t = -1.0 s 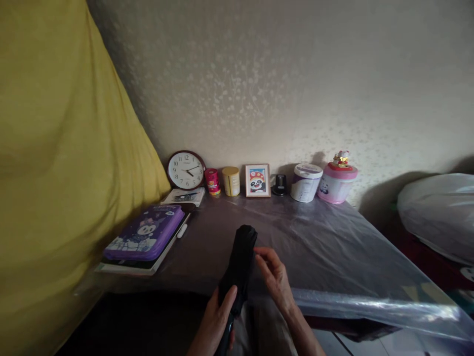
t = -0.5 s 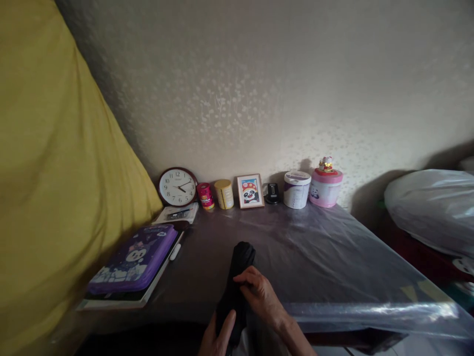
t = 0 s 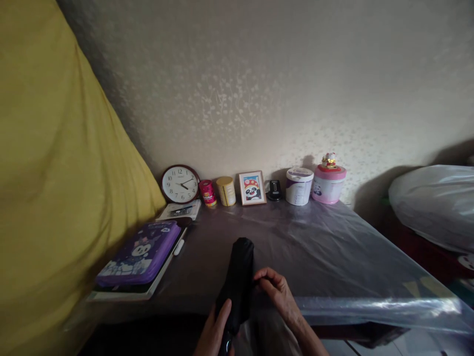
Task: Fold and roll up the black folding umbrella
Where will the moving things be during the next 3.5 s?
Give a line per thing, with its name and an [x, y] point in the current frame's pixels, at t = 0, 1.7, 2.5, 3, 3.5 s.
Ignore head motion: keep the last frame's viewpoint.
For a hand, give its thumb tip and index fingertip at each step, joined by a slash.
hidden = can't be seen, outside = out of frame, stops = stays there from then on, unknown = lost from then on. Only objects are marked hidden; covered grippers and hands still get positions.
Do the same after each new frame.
black folding umbrella: [236, 287] hidden [235, 267] [245, 267] [246, 266]
right hand: [256, 278]/[254, 280] [281, 268]/[277, 268] stops

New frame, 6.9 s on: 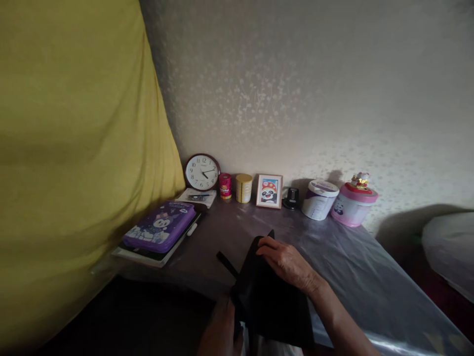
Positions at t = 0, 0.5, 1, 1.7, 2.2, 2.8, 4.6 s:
black folding umbrella: [268, 295] [268, 295] [266, 293] [262, 289] [262, 288] [258, 286] [264, 291]
left hand: [235, 339]/[236, 290] [237, 339]/[237, 285] [234, 336]/[229, 288] [230, 343]/[246, 295] [233, 344]/[243, 291] [236, 341]/[240, 292] [237, 338]/[232, 293]
right hand: [265, 253]/[256, 255] [261, 245]/[254, 248] [253, 241]/[246, 242] [251, 242]/[243, 243] [249, 243]/[243, 243] [254, 269]/[250, 271] [268, 234]/[264, 235]

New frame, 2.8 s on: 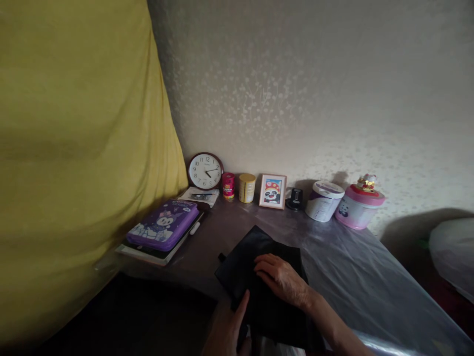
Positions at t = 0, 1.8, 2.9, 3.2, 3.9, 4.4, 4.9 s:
left hand: [239, 343]/[243, 293] [240, 339]/[235, 293] [238, 332]/[236, 293] [237, 332]/[236, 293] [239, 337]/[237, 293] [240, 339]/[232, 289] [237, 339]/[245, 301]
right hand: [258, 270]/[254, 273] [271, 235]/[267, 236] [297, 268]/[288, 271] [277, 250]/[270, 250] [251, 249]/[245, 249] [247, 251]/[243, 252] [246, 253]/[241, 252]

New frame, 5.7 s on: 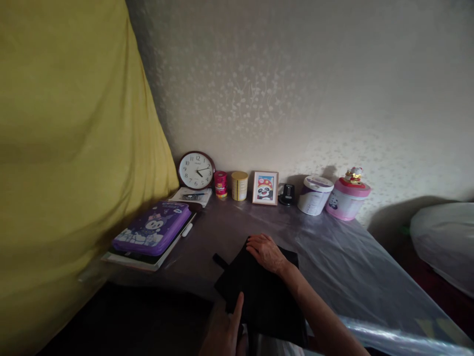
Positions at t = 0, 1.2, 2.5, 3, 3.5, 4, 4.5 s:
right hand: [248, 246]/[246, 246] [299, 283]/[289, 285] [243, 250]/[237, 253] [241, 254]/[236, 254] [258, 254]/[252, 250] [256, 244]/[252, 245] [300, 253]/[293, 248]

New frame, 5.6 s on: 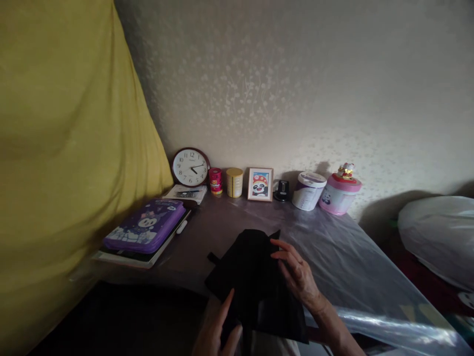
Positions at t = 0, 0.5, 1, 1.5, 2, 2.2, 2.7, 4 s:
left hand: [232, 323]/[232, 292] [235, 328]/[232, 297] [234, 334]/[232, 289] [234, 329]/[240, 300] [232, 329]/[239, 296] [231, 329]/[237, 297] [232, 327]/[233, 295] [233, 324]/[234, 294]
right hand: [280, 260]/[272, 260] [243, 248]/[236, 248] [238, 249]/[232, 250] [241, 253]/[234, 251] [257, 237]/[252, 234] [249, 244]/[245, 242] [288, 248]/[281, 245] [258, 246]/[250, 245]

